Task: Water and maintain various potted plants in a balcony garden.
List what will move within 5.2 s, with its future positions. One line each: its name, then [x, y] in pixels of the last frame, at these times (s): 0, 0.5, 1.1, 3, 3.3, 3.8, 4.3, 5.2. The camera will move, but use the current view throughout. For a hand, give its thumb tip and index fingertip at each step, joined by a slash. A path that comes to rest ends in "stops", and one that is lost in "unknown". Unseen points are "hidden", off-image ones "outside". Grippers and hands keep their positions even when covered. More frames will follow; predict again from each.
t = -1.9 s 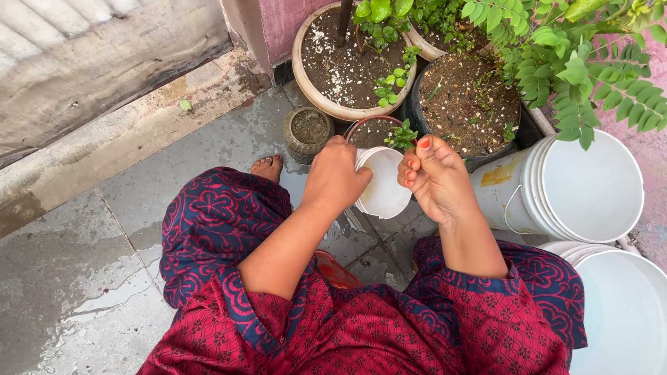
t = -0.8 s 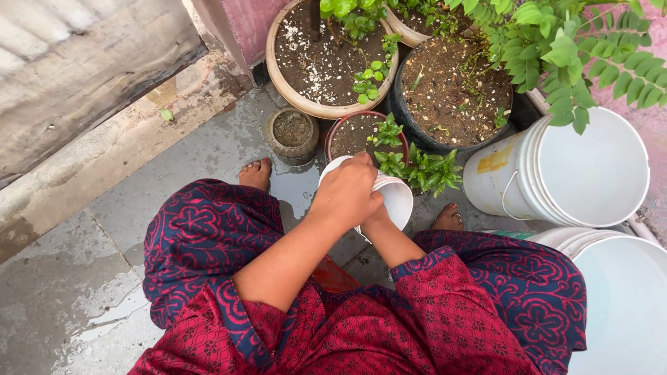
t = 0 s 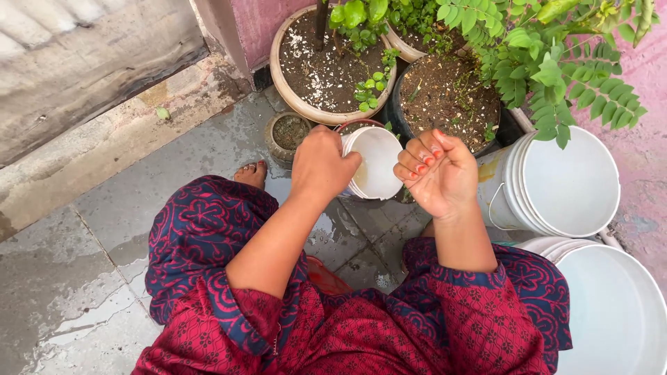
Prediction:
small white plastic tub: [369, 164] [371, 167] [367, 210] [380, 201] [382, 191] [391, 218] [390, 211] [388, 203]
left hand: [354, 156]/[337, 158] [357, 159]/[341, 156] [372, 203]/[364, 197] [364, 188]/[347, 185] [371, 183]/[353, 178] [382, 203]/[369, 195] [380, 199]/[365, 192] [372, 193]/[358, 192]
right hand: [440, 131]/[442, 156] [411, 149]/[418, 156] [349, 202]/[351, 186] unknown

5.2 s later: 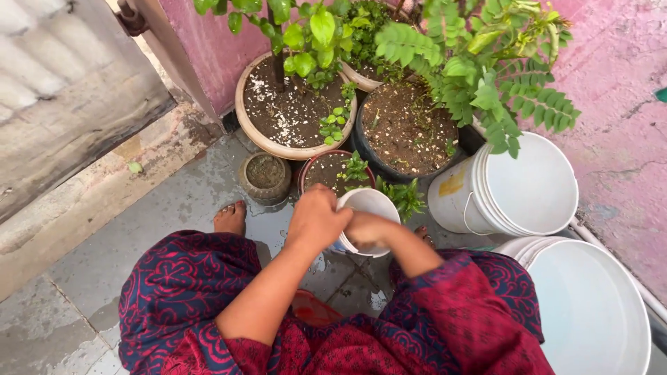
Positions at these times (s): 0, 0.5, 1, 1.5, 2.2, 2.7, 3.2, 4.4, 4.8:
small white plastic tub: [364, 221] [358, 200] [365, 209] [368, 210] stops
left hand: [347, 213]/[334, 213] [339, 199]/[328, 200] [349, 206]/[334, 212] [350, 207]/[335, 213] [352, 208]/[338, 212] stops
right hand: [348, 229]/[341, 227] [456, 143]/[452, 121] [433, 130]/[446, 111] [440, 126]/[444, 115] [425, 121]/[427, 113] [426, 103]/[428, 99] [418, 104]/[421, 93] [421, 116]/[445, 84] [428, 112]/[459, 83]

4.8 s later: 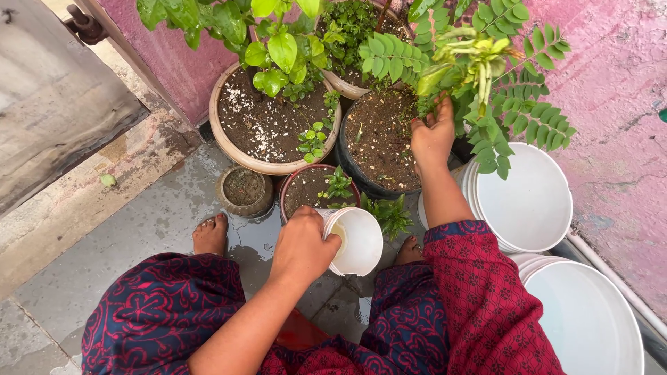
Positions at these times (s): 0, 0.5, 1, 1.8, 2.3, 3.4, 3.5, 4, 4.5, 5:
small white plastic tub: [349, 241] [348, 240] [351, 240] [353, 256] [359, 259] [348, 244] [341, 230] [345, 241] [339, 233] [346, 235]
left hand: [332, 237]/[320, 234] [332, 237]/[320, 232] [334, 235]/[321, 233] [339, 247]/[325, 239] [344, 242]/[331, 236] [326, 232]/[310, 236] [323, 228]/[306, 231] [320, 236]/[304, 239] [319, 231]/[304, 234] [315, 232]/[305, 235]
right hand: [413, 121]/[445, 90] [425, 125]/[453, 96] [423, 134]/[427, 118] [315, 249]/[307, 234] [331, 246]/[328, 235] [322, 239]/[320, 234] [345, 229]/[335, 220] [324, 239]/[327, 232] [344, 232]/[334, 225] [336, 235]/[334, 230]

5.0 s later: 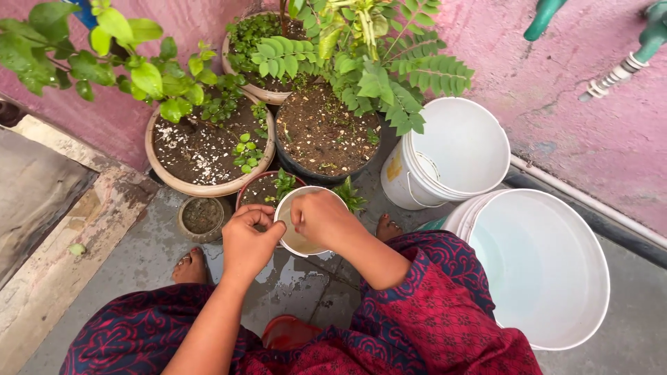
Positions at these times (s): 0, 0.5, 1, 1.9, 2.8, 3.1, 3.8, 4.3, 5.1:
small white plastic tub: [308, 221] [308, 225] [304, 220] [308, 223] [299, 207] [297, 199] [216, 187] [213, 192] [224, 193]
left hand: [279, 225]/[271, 231] [278, 225]/[269, 231] [277, 225]/[267, 232] [283, 227]/[271, 235] [277, 215]/[269, 223] [276, 207]/[268, 217] [187, 209]/[184, 219] [181, 217]/[179, 225] [193, 213]/[189, 221]
right hand: [301, 224]/[298, 220] [291, 232]/[288, 227] [295, 225]/[299, 221] [292, 231]/[292, 223] [305, 210]/[299, 205] [311, 189]/[301, 183] [374, 163]/[361, 156] [368, 164]/[368, 161] [384, 151]/[379, 142]

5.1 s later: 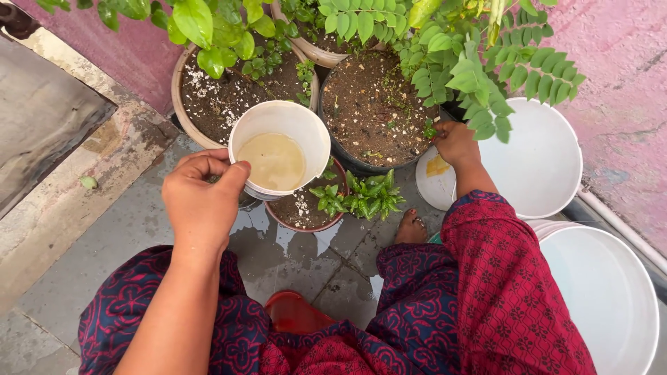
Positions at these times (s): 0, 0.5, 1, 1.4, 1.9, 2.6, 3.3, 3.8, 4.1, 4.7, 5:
small white plastic tub: [279, 150] [281, 152] [279, 182] [280, 212] [266, 207] [297, 204] [298, 204] [303, 203] [305, 203] [298, 202] [300, 206]
left hand: [243, 166]/[236, 173] [244, 165]/[238, 173] [255, 176]/[240, 182] [261, 187]/[244, 174] [250, 200]/[235, 199] [278, 200]/[265, 201] [281, 202]/[268, 198] [288, 202]/[275, 199] [290, 201]/[278, 199] [291, 197]/[277, 193] [291, 200]/[281, 196]
right hand: [440, 137]/[436, 127] [436, 139]/[434, 129] [390, 141]/[390, 140] [168, 142]/[133, 111] [419, 109]/[418, 102] [417, 110]/[408, 107] [401, 120]/[404, 118] [422, 104]/[422, 101] [413, 106]/[414, 102] [418, 105]/[419, 102] [412, 103]/[412, 100]

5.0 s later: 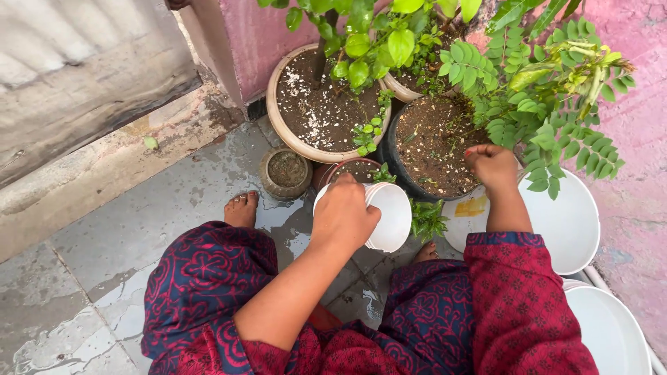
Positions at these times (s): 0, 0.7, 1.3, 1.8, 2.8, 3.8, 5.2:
small white plastic tub: [373, 216] [373, 212] [372, 211] [379, 219] [338, 214] [387, 230] [395, 220]
left hand: [368, 208]/[357, 202] [367, 208]/[355, 202] [369, 209]/[358, 205] [372, 208]/[362, 203] [371, 197]/[371, 187] [383, 226]/[371, 215] [383, 217]/[366, 217]
right hand: [468, 152]/[468, 150] [463, 150]/[462, 146] [456, 147]/[453, 137] [462, 161]/[459, 155] [265, 131]/[227, 83] [372, 238]/[368, 216] [403, 228]/[413, 224]

